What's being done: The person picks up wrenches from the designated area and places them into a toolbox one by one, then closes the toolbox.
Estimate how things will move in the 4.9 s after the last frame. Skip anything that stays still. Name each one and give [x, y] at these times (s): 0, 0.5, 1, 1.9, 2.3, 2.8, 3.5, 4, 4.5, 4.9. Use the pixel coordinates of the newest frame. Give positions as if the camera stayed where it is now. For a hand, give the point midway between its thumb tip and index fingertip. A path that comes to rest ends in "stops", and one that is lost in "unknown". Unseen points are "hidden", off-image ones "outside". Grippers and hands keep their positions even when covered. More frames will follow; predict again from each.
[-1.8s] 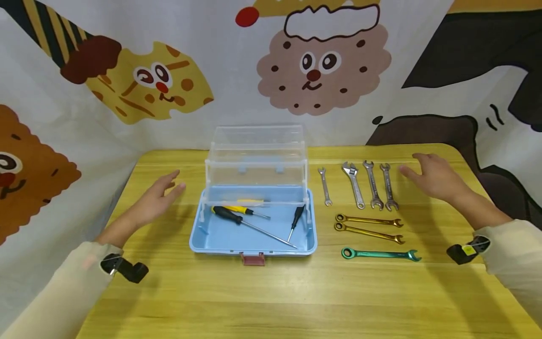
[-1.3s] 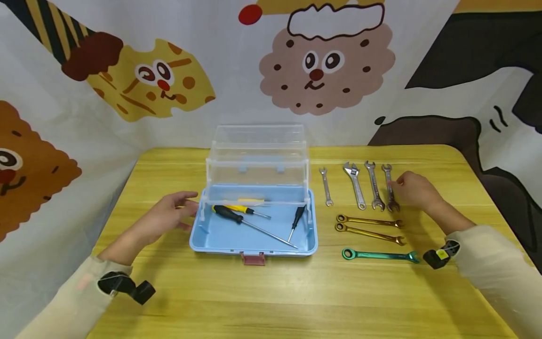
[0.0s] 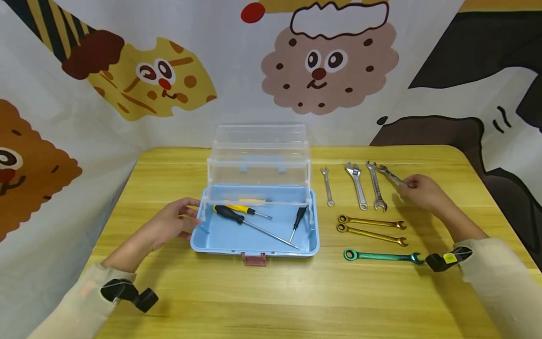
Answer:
silver open-end wrench: [395, 179] [404, 178] [400, 154] [343, 122] [308, 118] [280, 116] [261, 130] [262, 126] [264, 126] [260, 131]
right hand: [403, 186] [408, 181] [403, 158] [348, 125] [314, 121] [284, 118] [267, 128] [276, 120] [281, 121] [281, 129]

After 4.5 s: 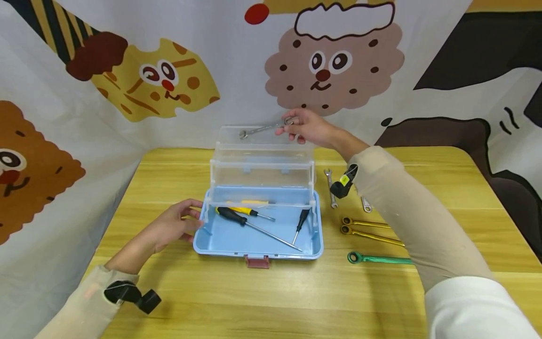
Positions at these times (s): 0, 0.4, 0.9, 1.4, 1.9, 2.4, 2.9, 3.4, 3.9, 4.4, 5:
long silver open-end wrench: [380, 186] [380, 186] [380, 186] [380, 186] [380, 186] [380, 186] [380, 186] [380, 186] [385, 184] [388, 185] [397, 177]
right hand: [284, 122] [284, 130] [285, 133] [286, 131] [298, 131] [326, 152] [361, 170] [381, 184] [395, 203] [396, 202] [404, 181]

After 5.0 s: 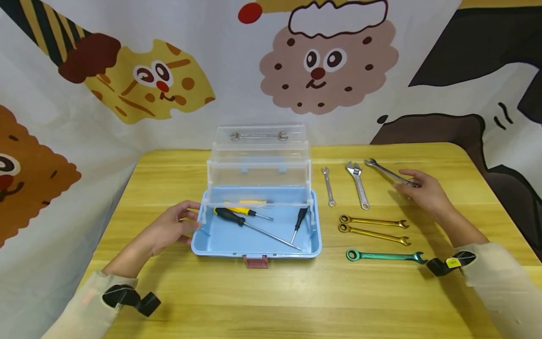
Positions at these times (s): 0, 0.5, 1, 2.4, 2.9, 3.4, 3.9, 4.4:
long silver open-end wrench: [393, 174] [395, 174] [395, 155] [330, 117] [300, 121] [281, 133] [276, 133] [276, 136]
right hand: [401, 178] [401, 177] [407, 160] [343, 118] [311, 120] [293, 127] [293, 125] [295, 132]

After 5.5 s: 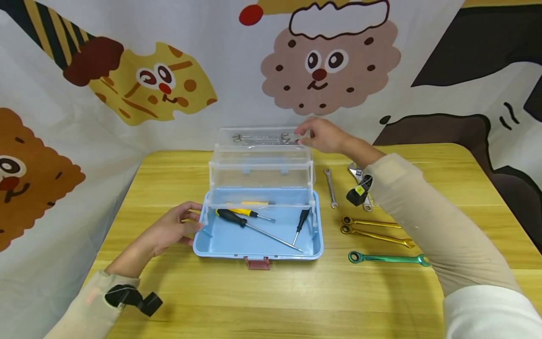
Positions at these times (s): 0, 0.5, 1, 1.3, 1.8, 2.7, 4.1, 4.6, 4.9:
silver adjustable wrench: [358, 179] [358, 179] [358, 179] [358, 179] [358, 179] [366, 184] [372, 166] [373, 149] [368, 143]
right hand: [299, 138] [314, 128] [339, 146] [351, 164] [361, 185] [377, 198] [378, 169] [380, 152] [375, 146]

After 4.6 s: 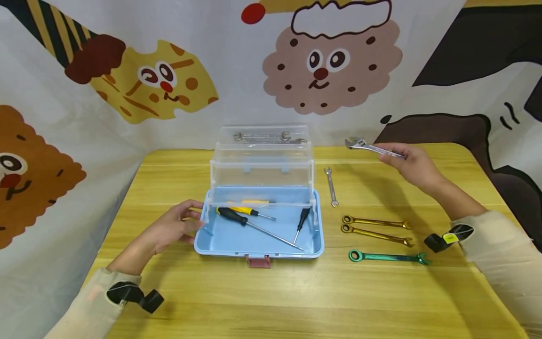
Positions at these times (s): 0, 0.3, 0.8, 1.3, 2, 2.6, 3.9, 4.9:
silver adjustable wrench: [374, 149] [369, 143] [343, 135] [313, 137] [270, 146] [256, 152] [254, 160] [254, 160]
right hand: [381, 152] [375, 145] [349, 136] [315, 137] [275, 147] [261, 154] [274, 152] [325, 171]

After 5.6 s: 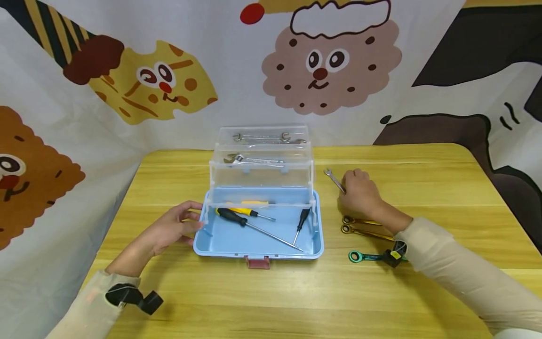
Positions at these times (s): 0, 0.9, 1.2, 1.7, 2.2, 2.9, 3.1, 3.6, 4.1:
small silver wrench: [338, 184] [340, 177] [343, 174] [344, 174] [354, 155] [342, 138] [331, 136] [308, 138] [283, 142]
right hand: [346, 191] [350, 180] [347, 172] [351, 172] [361, 155] [351, 139] [341, 137] [313, 138] [291, 141]

